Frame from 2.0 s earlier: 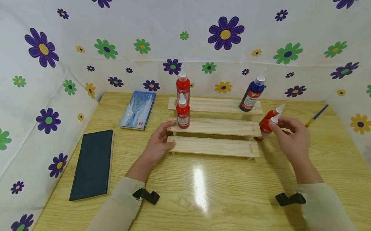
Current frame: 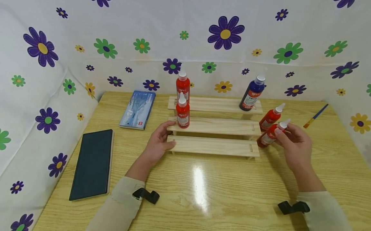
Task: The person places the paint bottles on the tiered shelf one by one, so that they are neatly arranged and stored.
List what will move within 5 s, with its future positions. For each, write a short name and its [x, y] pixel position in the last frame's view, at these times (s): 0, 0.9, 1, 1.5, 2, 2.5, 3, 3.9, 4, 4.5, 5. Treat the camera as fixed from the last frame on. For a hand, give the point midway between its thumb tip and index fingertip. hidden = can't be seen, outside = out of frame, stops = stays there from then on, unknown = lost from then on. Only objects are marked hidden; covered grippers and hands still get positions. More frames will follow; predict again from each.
red paint bottle with white nozzle: [270, 135] [282, 126] [281, 125] [265, 120] [253, 119] stops
right hand: [276, 126] [290, 118] [289, 116] [273, 110] [260, 110] [255, 110] [255, 110] [294, 102] [295, 103] [279, 107] [270, 111]

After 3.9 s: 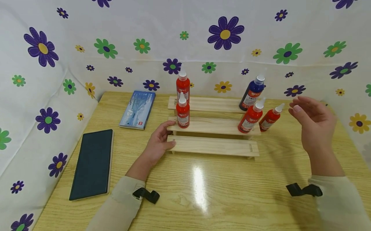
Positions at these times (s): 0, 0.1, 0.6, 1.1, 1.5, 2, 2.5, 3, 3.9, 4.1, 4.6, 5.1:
red paint bottle with white nozzle: [270, 119] [270, 119] [270, 119] [268, 118] [268, 118] [267, 118] [269, 119] [274, 126] [273, 139] [267, 143] [246, 149] [223, 144]
right hand: [294, 102] [294, 103] [278, 107] [270, 111] [270, 110] [271, 111] [274, 112] [278, 119] [282, 134] [277, 135] [255, 140] [231, 137]

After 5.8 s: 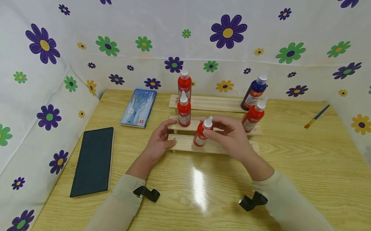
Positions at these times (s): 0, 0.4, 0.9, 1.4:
red paint bottle with white nozzle: [202, 133] [194, 134] [186, 135] [184, 135]
right hand: [205, 127] [195, 128] [186, 129] [184, 128]

